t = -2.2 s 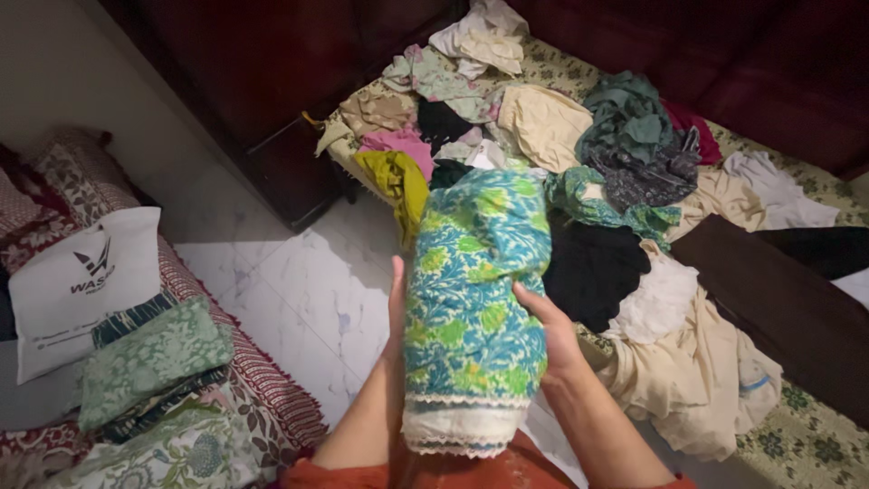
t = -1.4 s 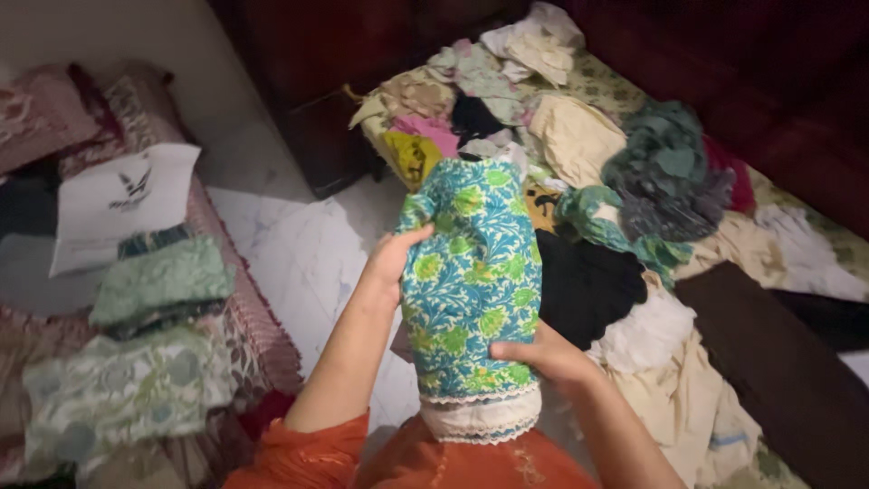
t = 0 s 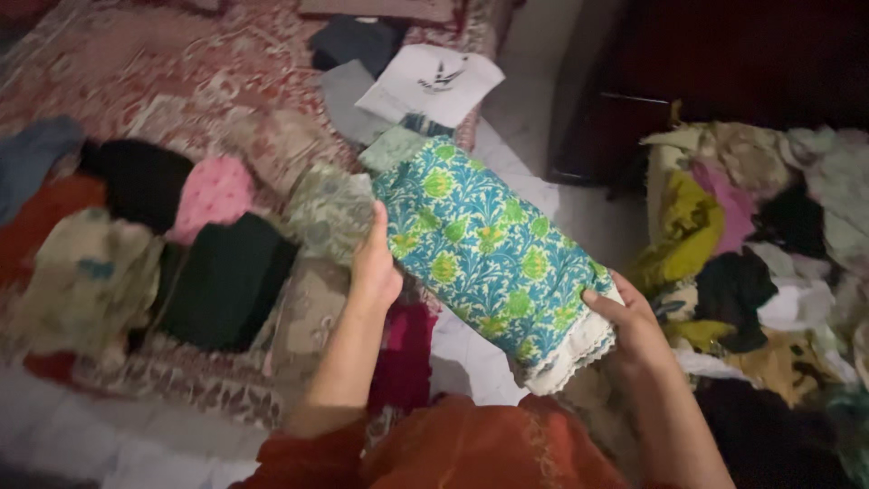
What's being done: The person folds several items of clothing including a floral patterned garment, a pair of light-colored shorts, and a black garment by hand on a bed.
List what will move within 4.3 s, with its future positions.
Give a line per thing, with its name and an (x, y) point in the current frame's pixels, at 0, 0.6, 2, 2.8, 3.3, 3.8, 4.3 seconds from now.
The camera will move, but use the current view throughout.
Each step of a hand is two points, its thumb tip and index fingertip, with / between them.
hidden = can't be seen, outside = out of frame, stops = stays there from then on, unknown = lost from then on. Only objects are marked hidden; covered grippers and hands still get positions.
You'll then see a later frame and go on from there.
blue-green floral garment with white lace hem: (492, 261) (508, 248) (453, 214) (399, 139) (413, 146) stops
left hand: (377, 206)/(396, 201) (407, 202)/(402, 182) (377, 171)/(381, 166) (422, 81)/(410, 46) (504, 92)/(519, 59) (658, 223)/(704, 209) (764, 360)/(817, 349)
right hand: (588, 297)/(579, 272) (618, 280)/(608, 255) (538, 167)/(532, 160) (443, 102)/(440, 73) (512, 104)/(524, 69) (680, 263)/(728, 241) (789, 387)/(841, 381)

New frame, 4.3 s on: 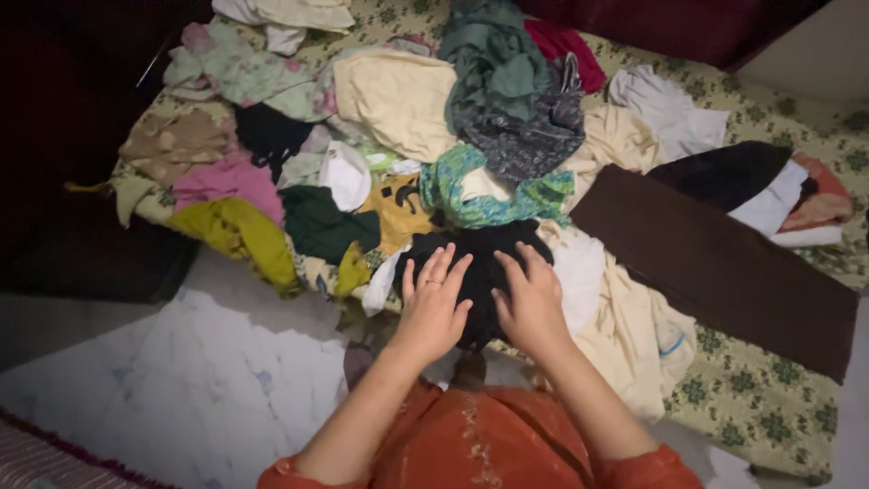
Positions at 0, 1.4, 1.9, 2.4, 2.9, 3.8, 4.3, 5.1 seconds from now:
cream shorts: (394, 99) (411, 108) (416, 28) (434, 283) (474, 426) (280, 446) (271, 471) (350, 458)
left hand: (467, 304)/(467, 255) (407, 113)/(412, 122) (373, 26)/(401, 29) (456, 231)/(467, 206) (455, 303)/(480, 294) outside/(236, 465) outside/(198, 449) (311, 457)/(323, 392)
right hand: (497, 294)/(501, 251) (453, 169)/(453, 144) (435, 85)/(440, 62) (502, 267)/(467, 266) (552, 459)/(517, 427) (313, 404)/(309, 369) (311, 454)/(295, 432) outside/(340, 480)

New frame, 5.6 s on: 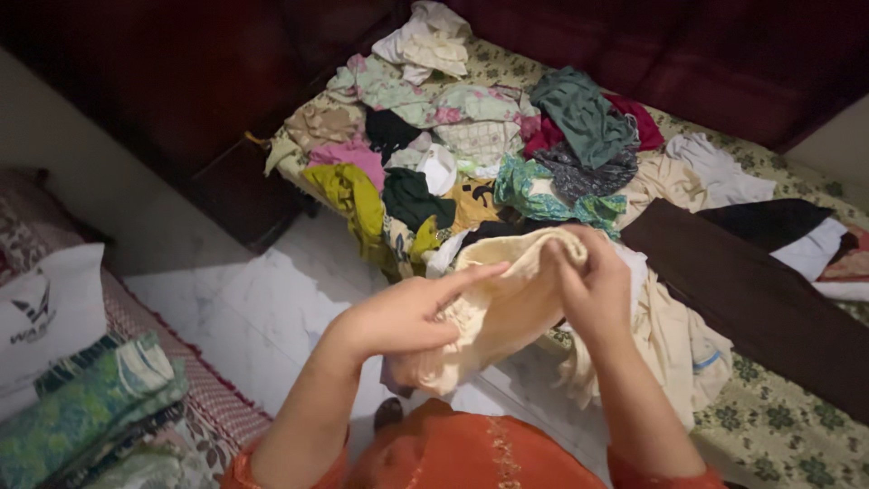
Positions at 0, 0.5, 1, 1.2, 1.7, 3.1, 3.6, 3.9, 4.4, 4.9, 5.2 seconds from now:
cream shorts: (502, 302) (530, 335) (471, 294) (445, 279) (432, 256) (522, 278) (507, 283) (489, 264) (461, 238) (390, 214) (389, 272)
left hand: (447, 334)/(496, 265) (504, 325)/(488, 244) (448, 271)/(460, 227) (427, 254)/(438, 219) (363, 215)/(367, 194) (370, 270)/(380, 261) (344, 299)/(347, 290) (351, 305)/(339, 311) (319, 268)/(325, 258) (386, 254)/(412, 263) (360, 215)/(394, 227)
right hand: (551, 247)/(558, 236) (555, 284)/(547, 260) (490, 313)/(479, 279) (445, 316)/(444, 276) (486, 251)/(481, 210) (659, 251)/(645, 214) (626, 229)/(617, 200) (579, 179)/(573, 158) (501, 179)/(490, 153) (401, 82)/(413, 71) (454, 168)/(409, 189)

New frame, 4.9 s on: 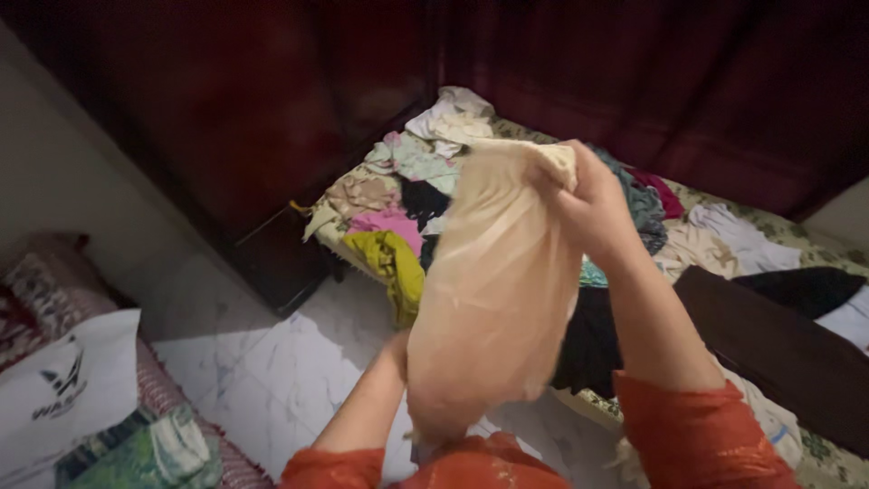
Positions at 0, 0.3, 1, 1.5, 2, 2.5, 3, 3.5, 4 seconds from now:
cream shorts: (492, 285) (480, 342) (553, 342) (602, 372) (581, 411) (497, 343) (486, 308) (498, 306) (500, 342)
left hand: (473, 322)/(495, 331) (448, 284)/(477, 296) (520, 352)/(512, 293) (565, 364)/(566, 351) (561, 409)/(550, 347) (464, 309)/(469, 291) (450, 289)/(419, 229) (447, 287)/(451, 272) (483, 279)/(484, 262)
right hand: (530, 174)/(534, 164) (552, 244)/(497, 261) (587, 336)/(586, 282) (701, 343)/(696, 330) (594, 366)/(577, 351) (592, 293)/(522, 311) (542, 280)/(527, 252) (509, 295)/(532, 261) (544, 319)/(539, 281)

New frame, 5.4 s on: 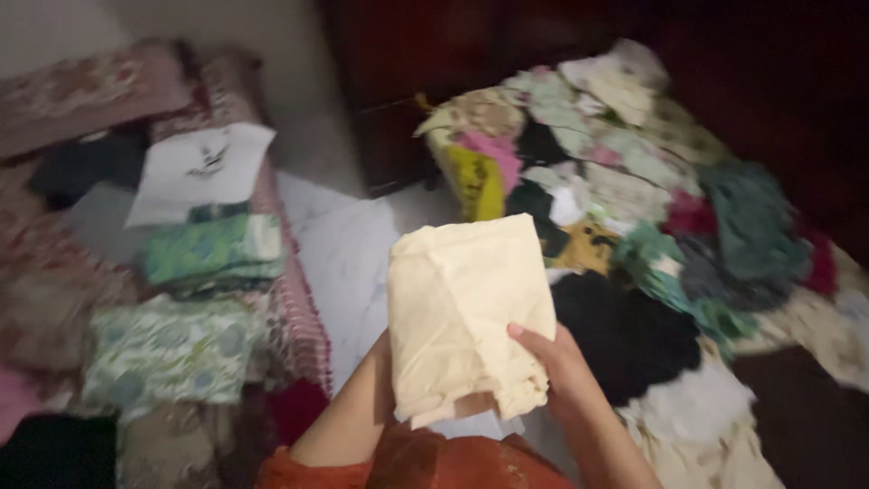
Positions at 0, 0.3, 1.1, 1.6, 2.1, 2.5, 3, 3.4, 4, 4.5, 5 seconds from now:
cream shorts: (470, 319) (395, 267) (185, 224) (181, 248) stops
blue-green floral shirt: (672, 278) (672, 278) (672, 278) (672, 278) (672, 278) (672, 278) (672, 278) (672, 278) (661, 272) (627, 208) (564, 283)
left hand: (449, 272)/(486, 268) (338, 295)/(348, 270) (75, 249)/(99, 246) (115, 244)/(63, 259) (144, 176)/(116, 135) (290, 201)/(291, 152) (520, 227)/(545, 196) (594, 274)/(613, 251) (602, 276)/(620, 242) (605, 170)/(631, 174) (482, 278)/(488, 238)
right hand: (514, 329)/(501, 316) (408, 267)/(409, 247) (192, 197)/(181, 185) (181, 213)/(160, 191) (169, 181)/(140, 142) (309, 197)/(296, 155) (537, 246)/(545, 209) (621, 283)/(624, 265) (606, 285)/(609, 277) (670, 275)/(648, 274) (572, 281)/(576, 275)

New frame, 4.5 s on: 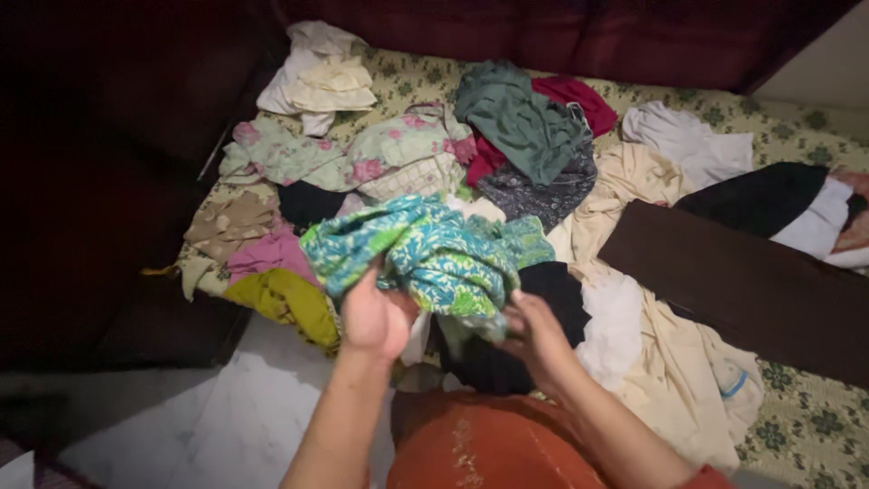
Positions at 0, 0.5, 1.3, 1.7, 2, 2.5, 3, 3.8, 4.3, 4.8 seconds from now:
blue-green floral shirt: (432, 258) (434, 428) outside outside outside outside outside outside outside outside
left hand: (376, 256)/(404, 235) (360, 475)/(333, 413) outside/(366, 484) outside outside outside outside outside outside/(423, 482) outside
right hand: (519, 291)/(502, 291) (435, 451)/(437, 414) outside outside outside outside outside outside outside outside

